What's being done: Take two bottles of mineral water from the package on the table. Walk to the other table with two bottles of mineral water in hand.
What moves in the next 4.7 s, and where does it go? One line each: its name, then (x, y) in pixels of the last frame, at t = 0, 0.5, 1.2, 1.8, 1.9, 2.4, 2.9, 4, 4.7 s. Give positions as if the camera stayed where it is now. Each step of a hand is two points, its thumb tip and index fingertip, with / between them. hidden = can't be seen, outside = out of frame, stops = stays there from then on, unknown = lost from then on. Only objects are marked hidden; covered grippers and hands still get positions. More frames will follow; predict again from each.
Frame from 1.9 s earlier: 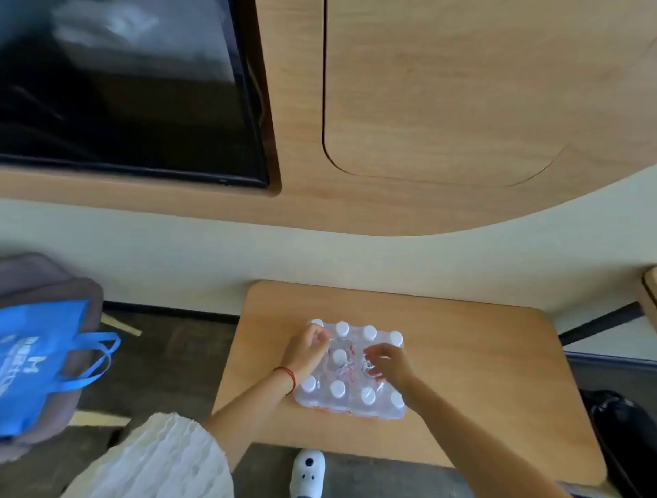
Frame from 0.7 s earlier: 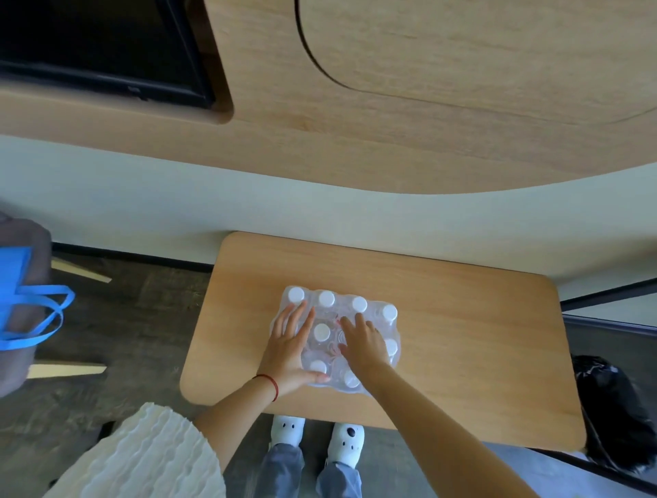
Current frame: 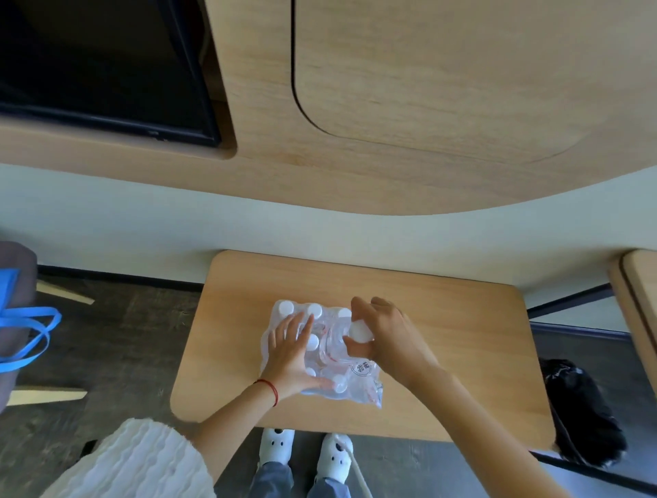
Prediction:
clear water bottle with white cap and red label: (355, 347) (295, 343) (274, 347) (316, 330) (346, 329) (633, 492) outside outside outside
clear water bottle with white cap and red label: (312, 345) (315, 346) (319, 347) (438, 359) (474, 383) outside outside outside outside
left hand: (338, 380)/(315, 310) (319, 364)/(305, 327) (294, 367)/(281, 335) (349, 351)/(333, 326) (380, 357)/(359, 328) outside/(621, 471) outside outside outside
right hand: (346, 336)/(359, 321) (332, 299)/(329, 302) (310, 352)/(315, 332) (505, 285)/(469, 291) (547, 307)/(505, 311) outside outside outside outside

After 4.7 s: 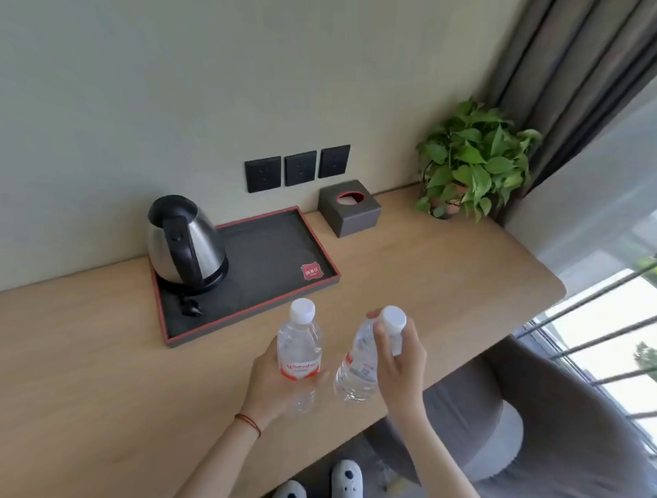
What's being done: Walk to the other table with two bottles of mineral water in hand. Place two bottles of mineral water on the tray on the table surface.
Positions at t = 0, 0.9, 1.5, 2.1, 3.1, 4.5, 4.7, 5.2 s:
clear water bottle with white cap and red label: (300, 357) (309, 344) (317, 333) (316, 331) (317, 334) (265, 212) (263, 210) (252, 209)
clear water bottle with white cap and red label: (368, 357) (356, 314) (331, 278) (281, 201) stops
left hand: (326, 377)/(305, 346) (343, 354)/(302, 327) (331, 311)/(317, 325) (328, 310)/(317, 324) (338, 331)/(323, 327) (275, 197)/(260, 184) (270, 192)/(253, 184) (250, 191)/(241, 182)
right hand: (375, 320)/(371, 322) (347, 306)/(344, 294) (324, 252)/(334, 243) (278, 178)/(275, 172) (279, 174)/(273, 168) stops

